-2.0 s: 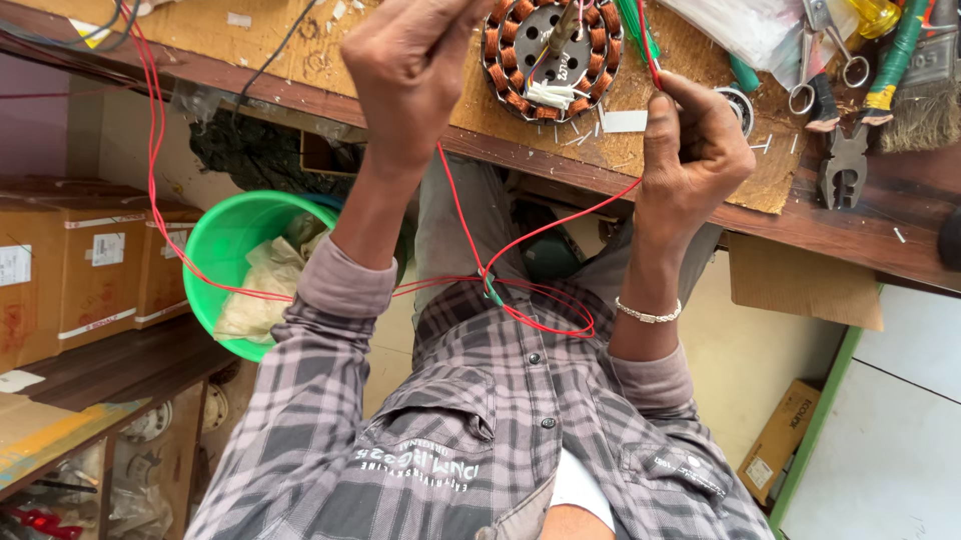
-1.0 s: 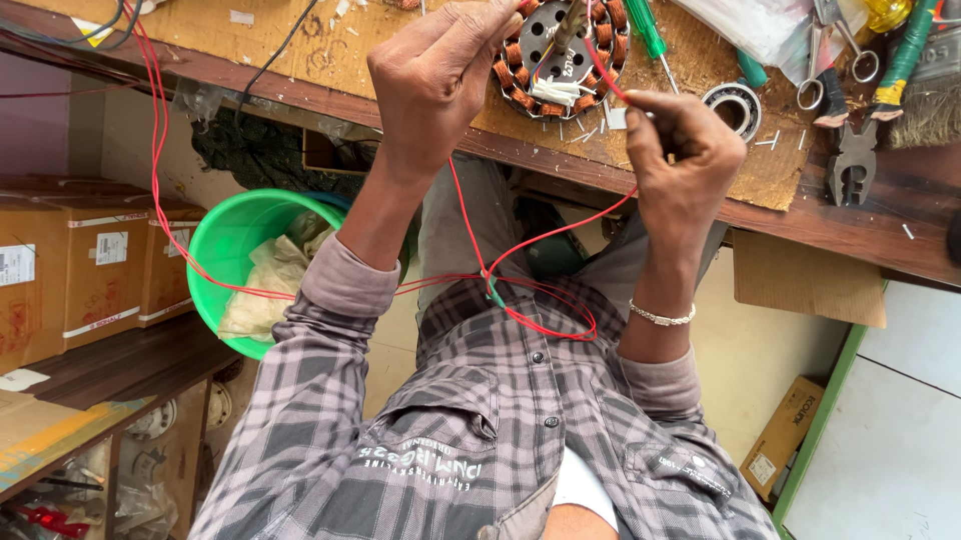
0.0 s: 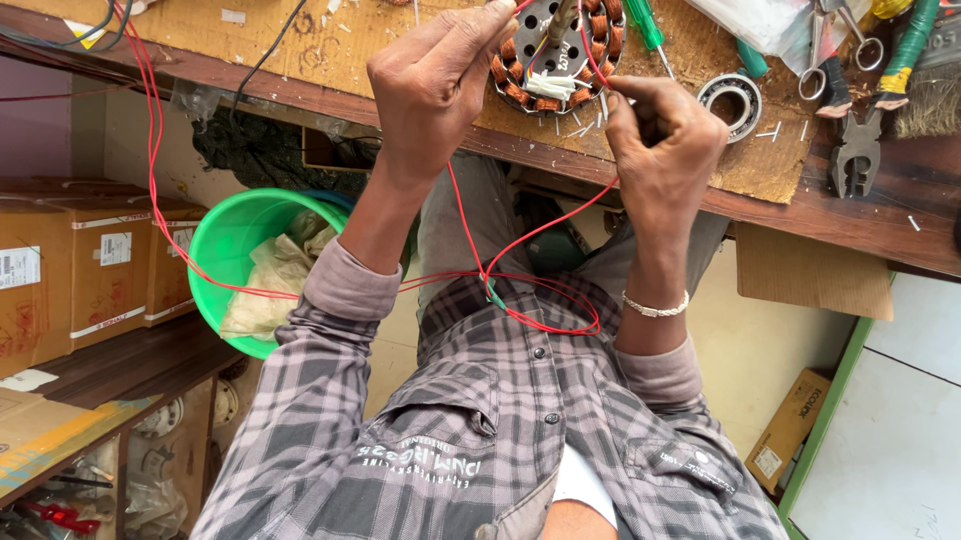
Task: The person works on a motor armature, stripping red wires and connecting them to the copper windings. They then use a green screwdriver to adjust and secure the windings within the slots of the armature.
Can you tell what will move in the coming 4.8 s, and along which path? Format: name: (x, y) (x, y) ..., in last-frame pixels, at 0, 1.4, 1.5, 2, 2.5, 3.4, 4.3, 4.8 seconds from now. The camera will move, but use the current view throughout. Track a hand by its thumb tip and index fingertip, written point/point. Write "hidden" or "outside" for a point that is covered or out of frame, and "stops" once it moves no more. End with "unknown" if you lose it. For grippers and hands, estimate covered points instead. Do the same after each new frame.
red twin test wire: (485, 278) (480, 283) (479, 284) (475, 279) (481, 277) (566, 300) (601, 347) (626, 345)
copper-wound motor armature: (556, 42) (556, 42) (556, 42) (556, 42) (556, 42) (556, 42) (556, 42) (461, 71)
left hand: (498, 34)/outside (513, 25)/outside (514, 24)/outside (504, 13)/outside (497, 28)/(500, 7) (419, 85)/(415, 61) (625, 256)/(629, 242) unknown
right hand: (617, 92)/(617, 76) (613, 100)/(611, 90) (609, 98)/(609, 86) (611, 101)/(612, 89) (617, 95)/(616, 84) (776, 110)/(766, 87) (650, 234)/(637, 239) (848, 309)/(835, 301)

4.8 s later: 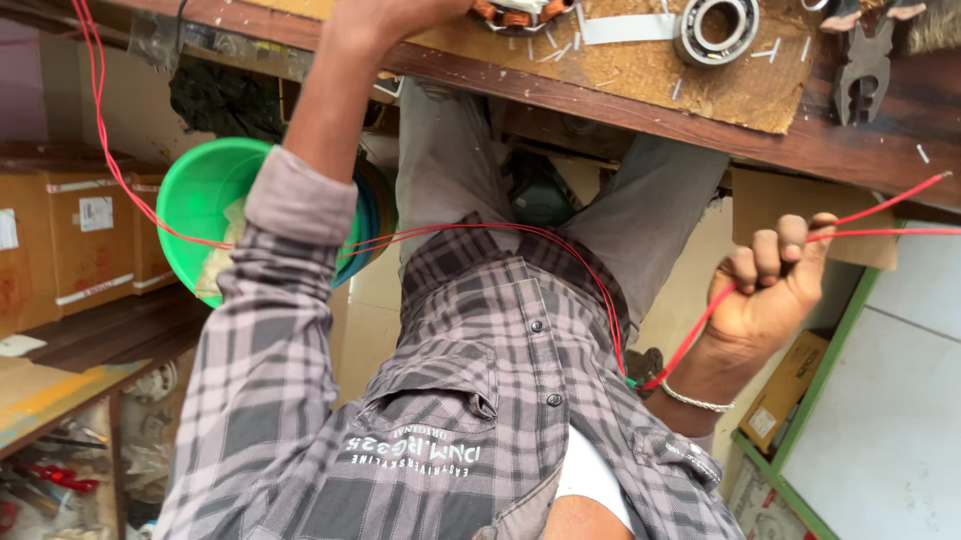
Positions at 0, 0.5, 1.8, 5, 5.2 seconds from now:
red twin test wire: (601, 288) (577, 260) (569, 246) (580, 248) (560, 248)
copper-wound motor armature: outside outside (308, 36) outside outside
right hand: (837, 233)/(824, 224) (832, 209)/(821, 215) (825, 192)/(816, 191) (792, 141)/(775, 129) (680, 70)/(669, 66)

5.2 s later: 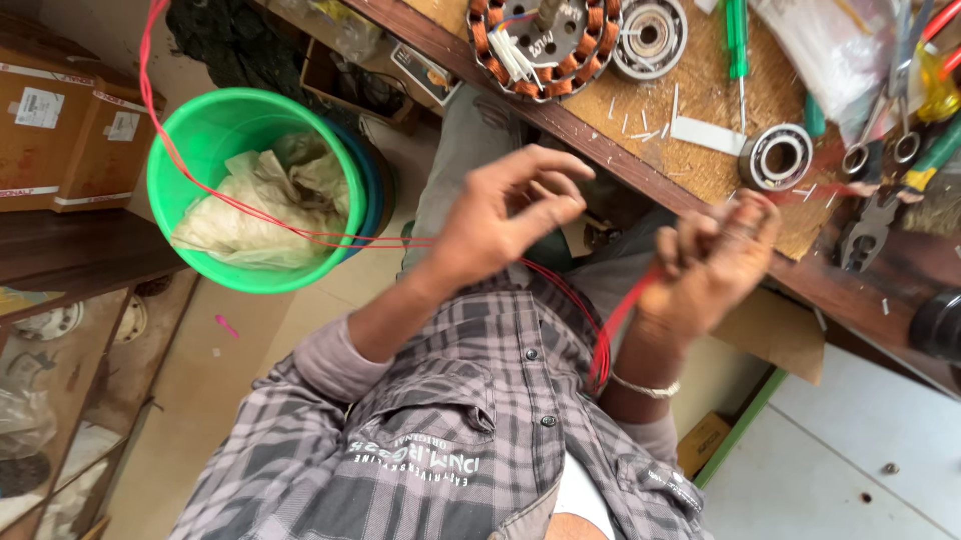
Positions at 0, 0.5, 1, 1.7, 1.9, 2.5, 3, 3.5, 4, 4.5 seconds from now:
red twin test wire: (595, 327) (545, 362) (547, 362) (523, 350) (517, 345) (534, 362) (516, 352) (515, 356) (517, 358) (581, 381)
left hand: (568, 201)/(578, 168) (559, 137)/(575, 136) (497, 86)/(513, 98) (447, 52)/(470, 69) (443, 53)/(468, 69) (445, 84)/(469, 102) (454, 70)/(477, 91) (455, 75)/(477, 96) (456, 73)/(478, 97) (499, 120)/(520, 105)
right hand: (753, 218)/(743, 211) (644, 141)/(641, 137) (716, 141)/(726, 130) (594, 81)/(599, 63) (581, 81)/(584, 65) (581, 97)/(584, 76) (585, 104)/(588, 77) (582, 107)/(582, 83) (578, 111)/(580, 86) (682, 121)/(678, 106)

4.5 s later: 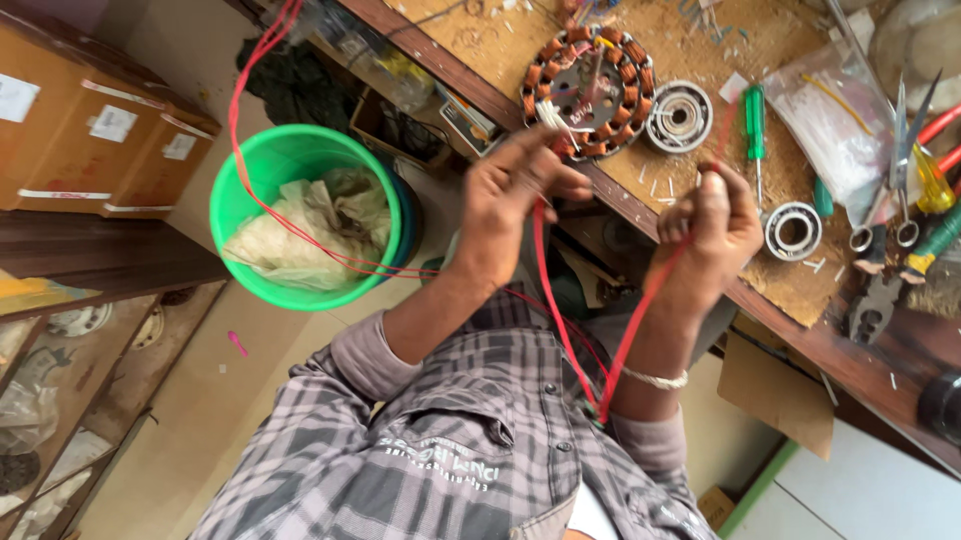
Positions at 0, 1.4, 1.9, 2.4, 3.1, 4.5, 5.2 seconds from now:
red twin test wire: (602, 408) (593, 397) (592, 403) (601, 410) (651, 417) (563, 306) (562, 300)
copper-wound motor armature: (587, 93) (582, 98) (630, 108) (683, 119) stops
left hand: (547, 161)/(566, 150) (591, 57)/(565, 74) unknown
right hand: (711, 176)/(707, 163) (931, 448)/(912, 468) (927, 485)/(903, 504) (912, 416)/(896, 401) (751, 231)/(743, 227) (758, 217)/(773, 199) (733, 183)/(749, 163)

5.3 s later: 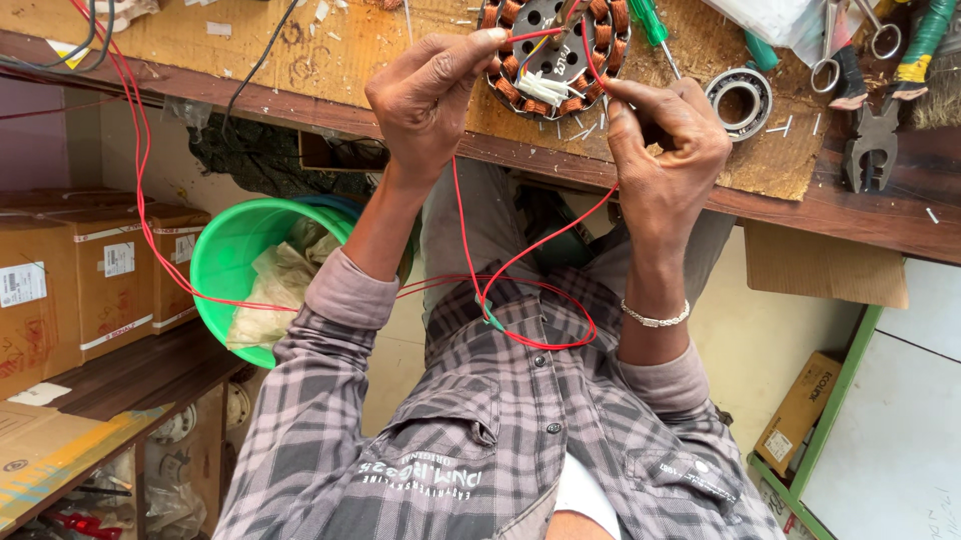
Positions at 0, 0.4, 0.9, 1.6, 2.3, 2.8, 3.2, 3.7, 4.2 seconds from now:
red twin test wire: (482, 303) (475, 298) (443, 275) (447, 293) (489, 317) (518, 355) (516, 363) stops
left hand: (490, 58)/(495, 31) (489, 56)/(493, 30) outside (478, 24)/outside (477, 62)/(482, 27) (503, 104)/(506, 71) (505, 110)/(505, 76) stops
right hand: (613, 103)/(615, 78) (601, 108)/(600, 84) (601, 105)/(600, 81) (595, 119)/(594, 94) (638, 99)/(643, 71) (631, 100)/(635, 75) (627, 96)/(628, 76) stops

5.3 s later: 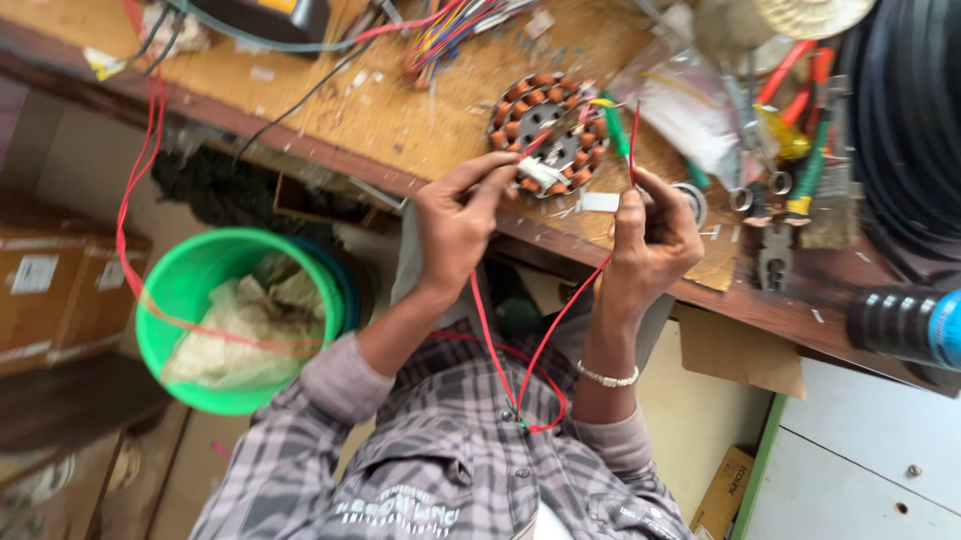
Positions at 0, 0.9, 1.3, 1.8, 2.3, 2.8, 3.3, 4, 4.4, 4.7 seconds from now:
red twin test wire: (517, 414) (599, 443) (590, 408) (528, 347) (230, 223) (217, 196) stops
copper-wound motor armature: (548, 133) (548, 133) (548, 133) (548, 133) (548, 133) (548, 133) (548, 133) (548, 133) (548, 133) (569, 81)
left hand: (504, 173)/(510, 150) (509, 358)/(536, 364) (606, 357)/(636, 341) (296, 287)/(354, 221) outside/(213, 520) outside (204, 418)/(169, 382) (469, 173)/(491, 88) (573, 100)/outside (585, 79)/(591, 25)
right hand: (632, 188)/(639, 172) (776, 314)/(830, 274) (626, 348)/(726, 263) (646, 426)/(595, 384) outside (471, 438)/(465, 381) outside (731, 277)/(723, 269) (667, 277)/(662, 267) (668, 266)/(664, 257)

